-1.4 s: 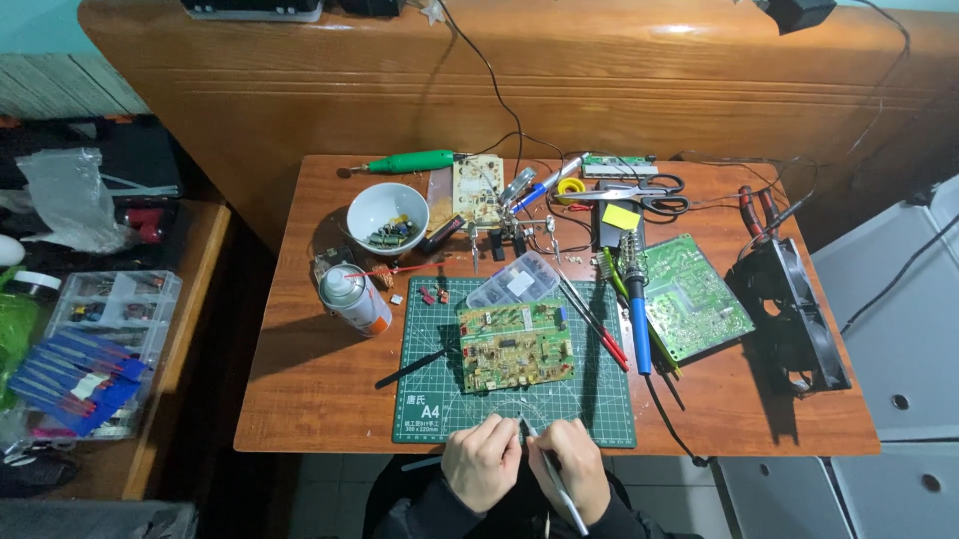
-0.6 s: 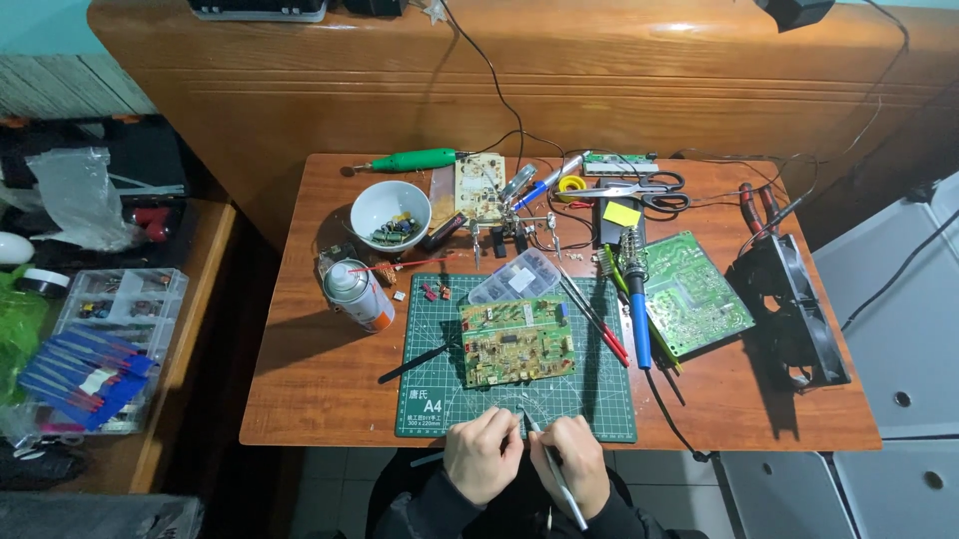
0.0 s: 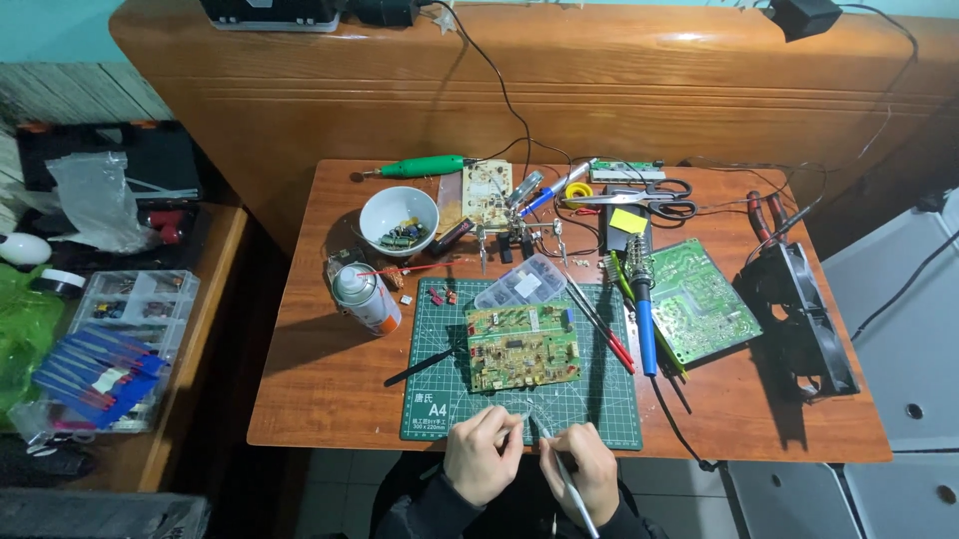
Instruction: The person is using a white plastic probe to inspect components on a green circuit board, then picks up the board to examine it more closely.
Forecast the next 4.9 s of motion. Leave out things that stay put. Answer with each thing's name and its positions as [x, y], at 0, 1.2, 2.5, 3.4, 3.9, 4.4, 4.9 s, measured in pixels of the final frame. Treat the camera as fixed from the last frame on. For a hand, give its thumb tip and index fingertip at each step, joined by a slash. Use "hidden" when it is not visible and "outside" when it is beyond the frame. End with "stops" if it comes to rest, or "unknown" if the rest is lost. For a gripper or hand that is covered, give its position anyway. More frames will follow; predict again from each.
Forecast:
silver-white probe-like craft knife: [565, 478] [568, 473] [586, 483] [558, 480] [559, 478] [556, 479] [551, 466]
left hand: [520, 423]/[509, 436] [514, 410]/[509, 406] [516, 413]/[511, 410] [520, 421]/[508, 439] stops
right hand: [541, 440]/[558, 461] [542, 437]/[561, 459] [561, 438]/[566, 450] [534, 442]/[548, 460] [534, 441]/[550, 459] [529, 438]/[545, 458] [529, 431]/[546, 450]

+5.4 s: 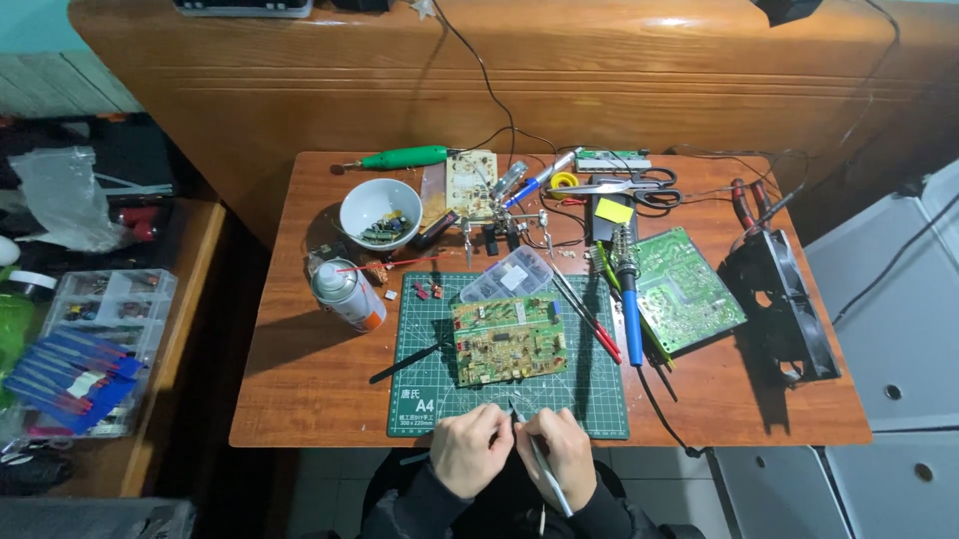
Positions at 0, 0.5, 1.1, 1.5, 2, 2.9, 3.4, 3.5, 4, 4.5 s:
silver-white probe-like craft knife: [541, 461] [561, 469] [574, 469] [580, 464] [577, 465] [553, 476] [546, 473] [546, 473] [545, 471] [539, 465]
flat pale gray cable strip: [451, 445] [446, 446] [427, 446] [426, 437] [428, 437] [431, 442] stops
left hand: [506, 416]/[493, 437] [507, 416]/[496, 429] [499, 409]/[497, 405] [509, 414]/[501, 401] [509, 410]/[503, 403] [507, 413]/[498, 424] [504, 414]/[498, 427] stops
right hand: [518, 427]/[534, 444] [534, 425]/[553, 450] [546, 427]/[559, 448] [556, 424]/[570, 444] [556, 427]/[567, 440] [525, 437]/[539, 452] [518, 432]/[535, 451] [519, 431]/[536, 451] [517, 431]/[536, 452] [514, 425]/[532, 446]

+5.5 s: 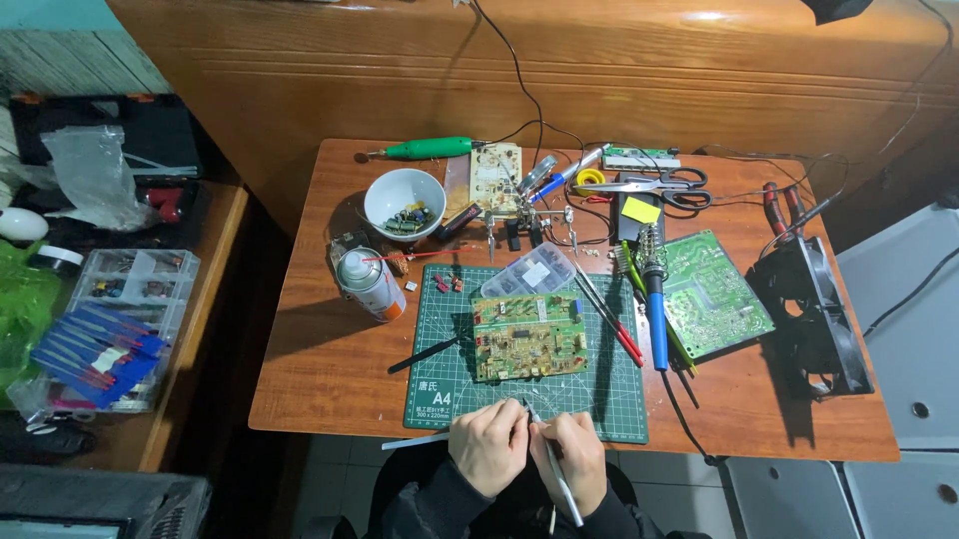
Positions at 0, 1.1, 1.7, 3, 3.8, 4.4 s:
silver-white probe-like craft knife: [554, 466] [558, 470] [557, 468] [594, 468] [592, 461] [596, 435]
flat pale gray cable strip: [453, 434] [453, 436] [454, 432] [429, 404] stops
left hand: [522, 412]/[511, 431] [522, 410]/[514, 430] [525, 414]/[515, 430] [483, 394]/[500, 384] [485, 394]/[496, 386] [500, 371]/[486, 332]
right hand: [534, 428]/[546, 443] [536, 430]/[549, 447] [535, 426]/[553, 448] [567, 422]/[573, 426] [569, 420]/[576, 418] [571, 402]/[581, 392]

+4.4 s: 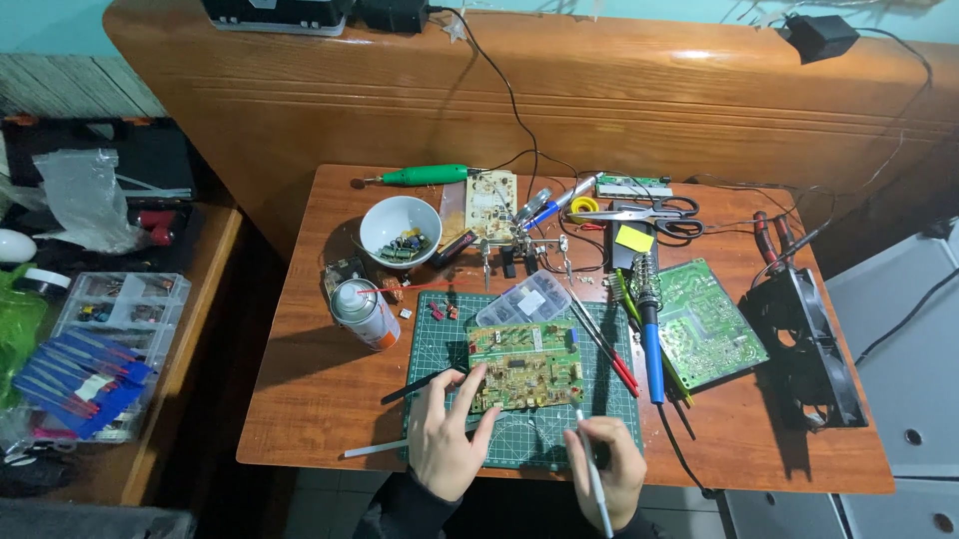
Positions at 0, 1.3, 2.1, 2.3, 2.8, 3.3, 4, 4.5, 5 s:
green and tan circuit board: [524, 367] [524, 372] [514, 381] [507, 383] [502, 375] [506, 388] [532, 395] [536, 376] [513, 359]
silver-white probe-like craft knife: [593, 472] [612, 435] [609, 487] [601, 491] [606, 502] [594, 486] [579, 490] [573, 475] [582, 480]
left hand: [495, 405]/[481, 365] [502, 411]/[479, 364] [477, 403]/[459, 367] [459, 400]/[451, 362] [481, 396]/[434, 349] [467, 366]/[472, 337] [494, 388]/[495, 346] [524, 419]/[500, 350] [491, 378]/[483, 345]
right hand: [567, 437]/[577, 426] [592, 407]/[582, 404] [594, 468]/[583, 460] [587, 475]/[577, 471] [589, 481]/[582, 480] [570, 465]/[571, 456] [549, 487]/[557, 463] [543, 480]/[551, 452] [547, 459]/[556, 438]

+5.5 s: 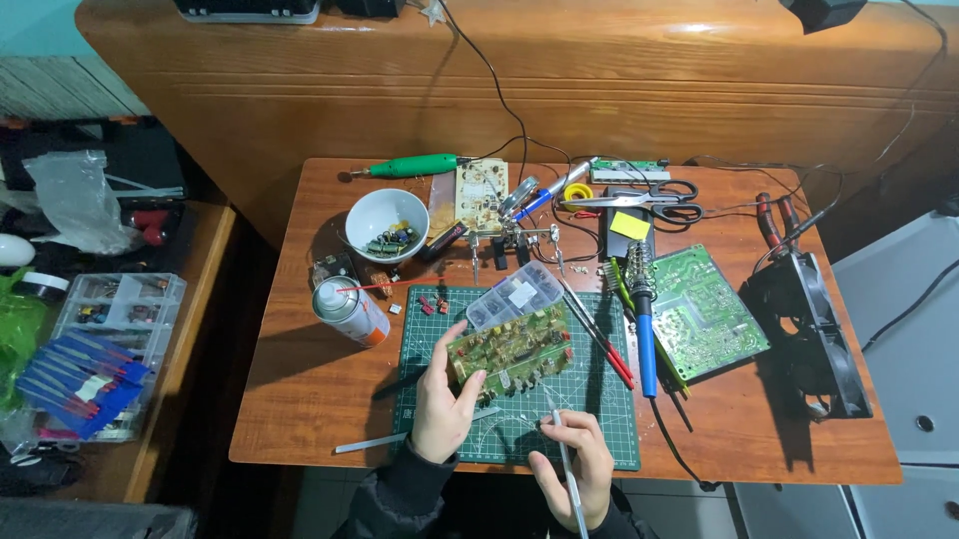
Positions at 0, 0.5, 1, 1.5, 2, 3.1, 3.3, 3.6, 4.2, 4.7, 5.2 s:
silver-white probe-like craft knife: [569, 470] [570, 470] [570, 469] [570, 469] [569, 469] [566, 469] [567, 469] [567, 470] [563, 463] [554, 434] [547, 407]
left hand: [481, 370]/[464, 324] [485, 369]/[464, 326] [495, 386]/[466, 332] [472, 375]/[452, 329] [484, 383]/[451, 333] [495, 402]/[473, 339] [499, 402]/[475, 341] [496, 402]/[471, 338] [496, 403]/[469, 337] [497, 403]/[466, 334] [505, 411]/[491, 343]
right hand: [532, 450]/[542, 429] [533, 449]/[543, 426] [533, 450]/[544, 425] [533, 450]/[544, 425] [533, 449]/[544, 424] [530, 450]/[541, 425] [529, 450]/[540, 425] [530, 448]/[541, 425] [527, 442]/[540, 420] [528, 427]/[534, 412] [527, 391]/[520, 384]

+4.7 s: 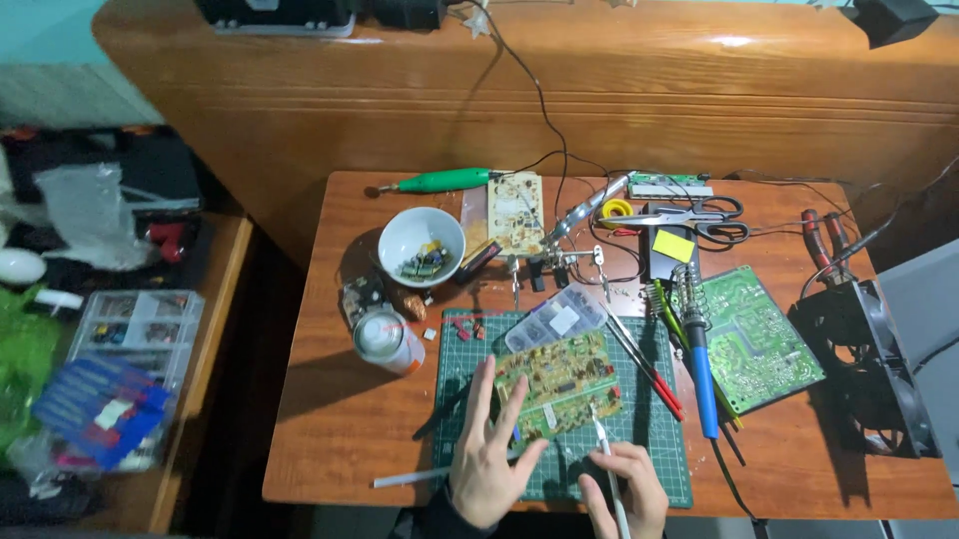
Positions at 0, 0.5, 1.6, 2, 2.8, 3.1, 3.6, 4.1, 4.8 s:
silver-white probe-like craft knife: [611, 479] [607, 454] [614, 446] [619, 458] [626, 462] [627, 464] [629, 464] [631, 466] [637, 477]
left hand: [547, 443]/[519, 376] [555, 451]/[542, 381] [548, 428]/[531, 364] [549, 425]/[525, 358] [564, 456]/[544, 366] [567, 457]/[556, 357] [568, 434]/[550, 357] [552, 448]/[550, 378] [538, 442]/[539, 402]
right hand: [583, 471]/[588, 454] [585, 437]/[576, 427] [594, 425]/[596, 417] [597, 429]/[596, 420] [605, 431]/[605, 423] [606, 432]/[607, 426] [608, 433]/[607, 427] [609, 433]/[609, 427] [618, 447]/[617, 443]

